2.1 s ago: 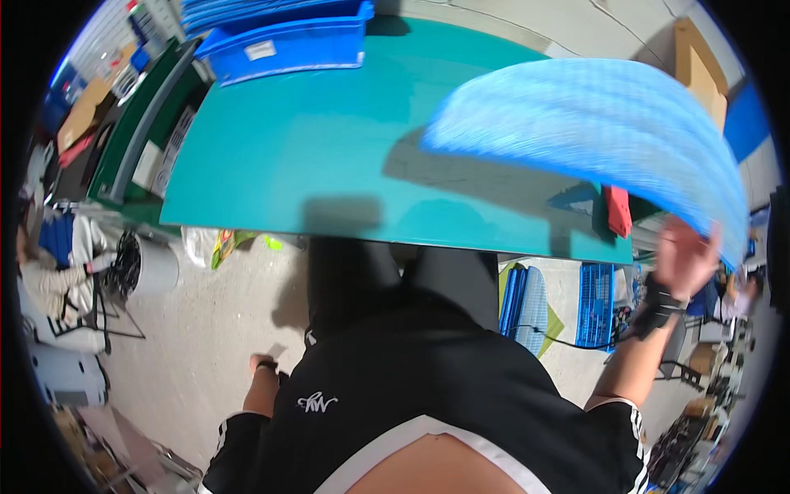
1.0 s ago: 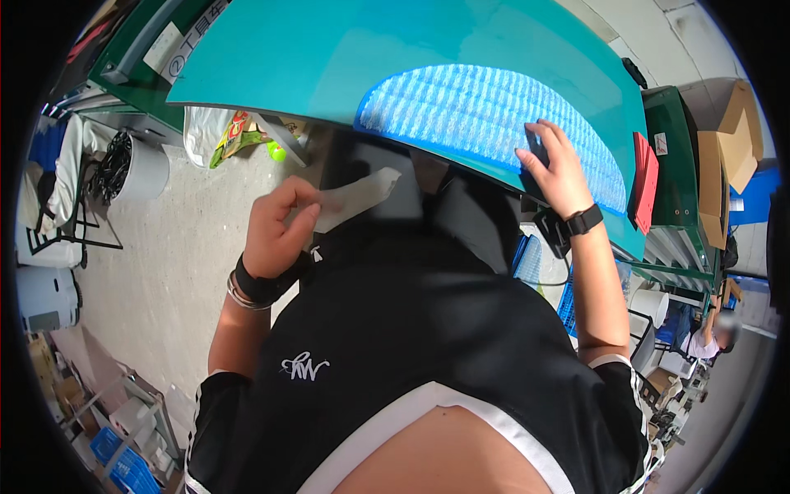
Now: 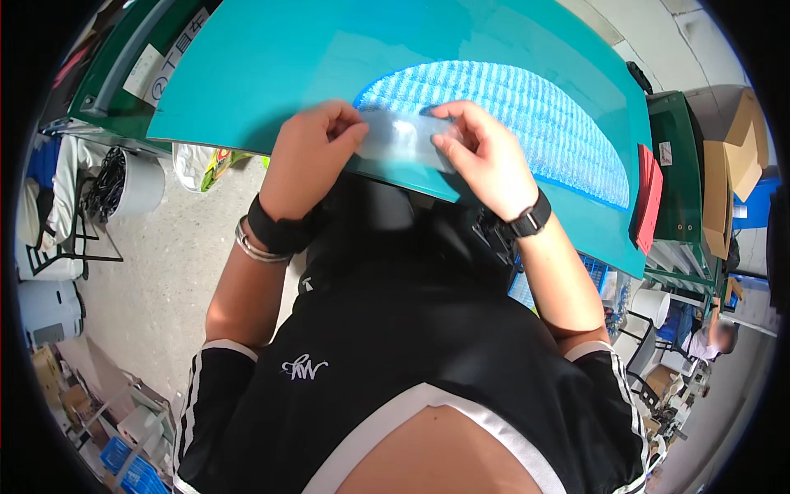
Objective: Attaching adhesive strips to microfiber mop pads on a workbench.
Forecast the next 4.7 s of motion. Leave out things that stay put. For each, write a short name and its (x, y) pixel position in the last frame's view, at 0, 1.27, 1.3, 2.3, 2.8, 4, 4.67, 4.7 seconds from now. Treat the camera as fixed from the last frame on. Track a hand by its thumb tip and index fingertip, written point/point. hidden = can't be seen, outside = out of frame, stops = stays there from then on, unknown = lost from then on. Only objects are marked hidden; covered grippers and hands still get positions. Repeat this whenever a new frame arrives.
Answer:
clear adhesive tape strip: (402, 138) (395, 123) (396, 122) (448, 133) (412, 148) (446, 150) (472, 162) (474, 165)
left hand: (365, 133)/(359, 131) (359, 117)/(351, 113) (358, 116)/(349, 112) (409, 124)/(409, 112) (371, 147)/(371, 134) (411, 146)/(416, 129) (441, 160)/(445, 146) (442, 161)/(446, 147)
right hand: (436, 143)/(433, 121) (439, 134)/(440, 125) (438, 134)/(439, 124) (481, 145)/(480, 129) (450, 162)/(453, 149) (484, 162)/(479, 149) (510, 173)/(504, 158) (510, 175)/(504, 159)

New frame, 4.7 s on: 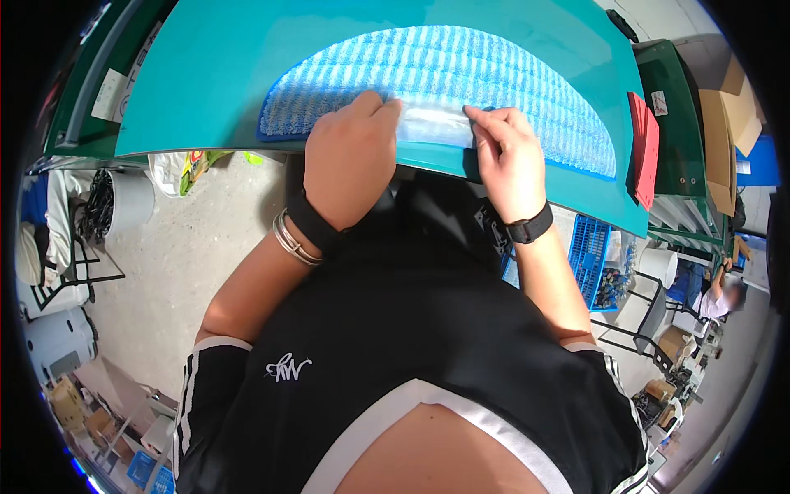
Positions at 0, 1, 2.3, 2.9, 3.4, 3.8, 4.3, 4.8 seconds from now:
clear adhesive tape strip: (432, 123) (433, 124) (483, 134) (509, 137) (514, 142) (531, 144) (537, 149) (536, 148)
left hand: (394, 124)/(397, 109) (398, 123)/(405, 106) (447, 135)/(461, 114) (479, 134)/(492, 115) (480, 146)/(489, 128) (507, 146)/(520, 130) (516, 146)/(519, 134) (507, 148)/(519, 131)
right hand: (477, 130)/(468, 113) (475, 132)/(469, 118) (518, 145)/(513, 129) (545, 151)/(540, 133) (543, 153)/(539, 138) (558, 155)/(554, 138) (562, 158)/(559, 145) (561, 158)/(559, 144)

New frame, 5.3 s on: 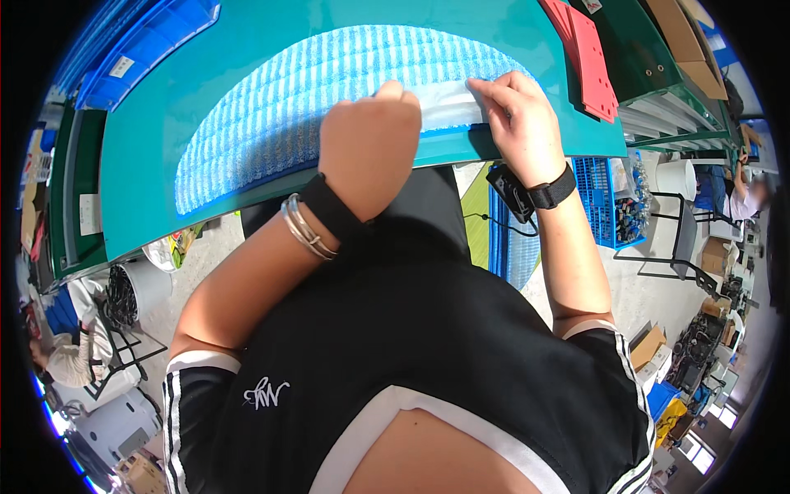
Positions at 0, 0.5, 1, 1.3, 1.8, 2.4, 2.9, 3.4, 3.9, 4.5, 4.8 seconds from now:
clear adhesive tape strip: (446, 105) (450, 109) (460, 124) (466, 120) (493, 114) (505, 122) (528, 116) (527, 129) (525, 105) (507, 106) (492, 89)
left hand: (401, 117)/(404, 105) (415, 133)/(413, 134) (415, 137)/(426, 113) (429, 139)/(428, 136) (456, 134)/(453, 126) (469, 145)/(468, 141) (490, 128)/(493, 117) (502, 140)/(499, 139) (487, 110)/(488, 102) (468, 99)/(479, 88) (444, 76)/(452, 67)
right hand: (487, 101)/(472, 87) (488, 110)/(474, 94) (502, 126)/(487, 107) (505, 122)/(493, 107) (525, 109)/(514, 93) (531, 124)/(520, 106) (551, 112)/(541, 98) (552, 130)/(542, 113) (551, 107)/(543, 92) (531, 108)/(527, 99) (529, 95)/(525, 82)

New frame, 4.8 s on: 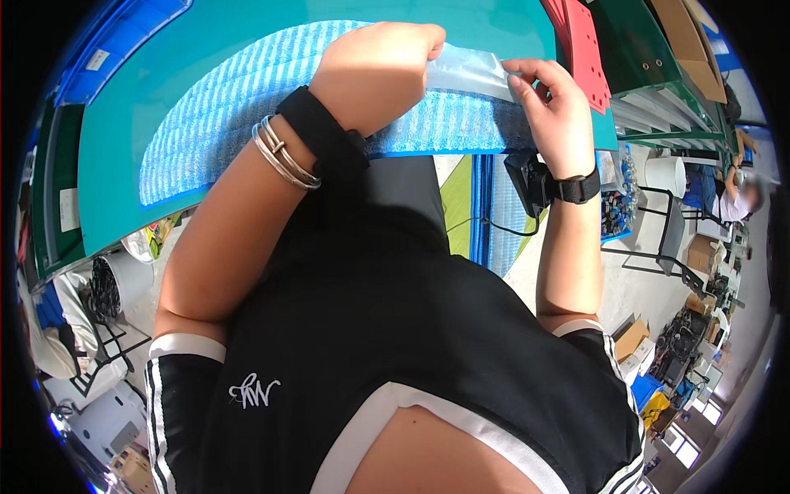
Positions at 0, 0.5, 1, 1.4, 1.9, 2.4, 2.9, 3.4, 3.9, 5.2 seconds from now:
clear adhesive tape strip: (470, 73) (459, 85) (443, 83) (421, 87) (409, 81) (372, 87) (380, 83) (324, 88) (321, 92) (277, 102)
left hand: (416, 58)/(426, 48) (418, 80)/(402, 77) (395, 77)/(378, 76) (378, 83)/(363, 81) (356, 79)/(338, 79) (329, 92)/(313, 90) (334, 84)/(322, 85) (290, 100)/(271, 104) (287, 100)/(264, 106) (250, 114)/(222, 121)
right hand: (513, 80)/(508, 66) (497, 90)/(498, 83) (495, 80)/(493, 74) (464, 84)/(461, 78) (463, 75)/(458, 70) (423, 86)/(418, 80) (427, 79)/(424, 73) (376, 82)/(375, 79) (372, 87)/(372, 85) (324, 94)/(319, 87)

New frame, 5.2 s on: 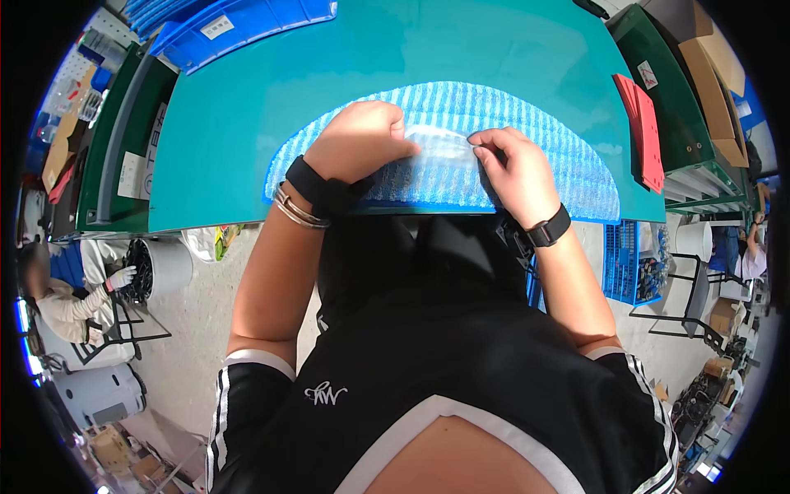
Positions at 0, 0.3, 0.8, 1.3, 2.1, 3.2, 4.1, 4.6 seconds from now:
clear adhesive tape strip: (439, 146) (439, 146) (441, 144) (430, 144) (397, 148) (353, 150) (350, 144) (321, 144)
left hand: (413, 148)/(382, 145) (411, 150)/(387, 146) (411, 144)/(385, 142) (404, 127)/(373, 136) (362, 140)/(340, 144) (327, 136)/(297, 150) (321, 139)/(303, 136) (301, 144)/(279, 147)
right hand: (480, 151)/(475, 144) (477, 156)/(477, 144) (478, 156)/(476, 142) (473, 150)/(471, 140) (435, 152)/(433, 141) (397, 148)/(395, 136) (392, 148)/(392, 139) (355, 150)/(357, 138)

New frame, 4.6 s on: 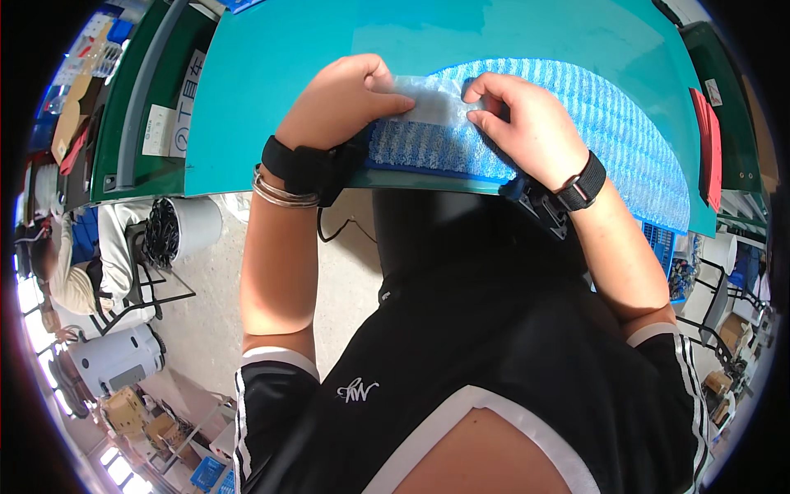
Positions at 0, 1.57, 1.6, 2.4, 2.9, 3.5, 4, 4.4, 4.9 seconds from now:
clear adhesive tape strip: (432, 101) (462, 76) (463, 76) (492, 86) (542, 96) (538, 95) (558, 101) stops
left hand: (403, 98)/(375, 97) (427, 71)/(404, 66) (428, 71)/(406, 67) (456, 82)/(432, 75) (506, 84)/(486, 77) (503, 85)/(484, 78) (525, 85)/(506, 78) (529, 95)/(514, 87) (529, 92)/(514, 85)
right hand: (475, 116)/(476, 103) (502, 91)/(499, 77) (505, 91)/(501, 77) (525, 99)/(524, 86) (572, 106)/(570, 93) (566, 111)/(565, 99) (587, 112)/(585, 101) (585, 114)/(584, 105) (584, 120)/(584, 108)

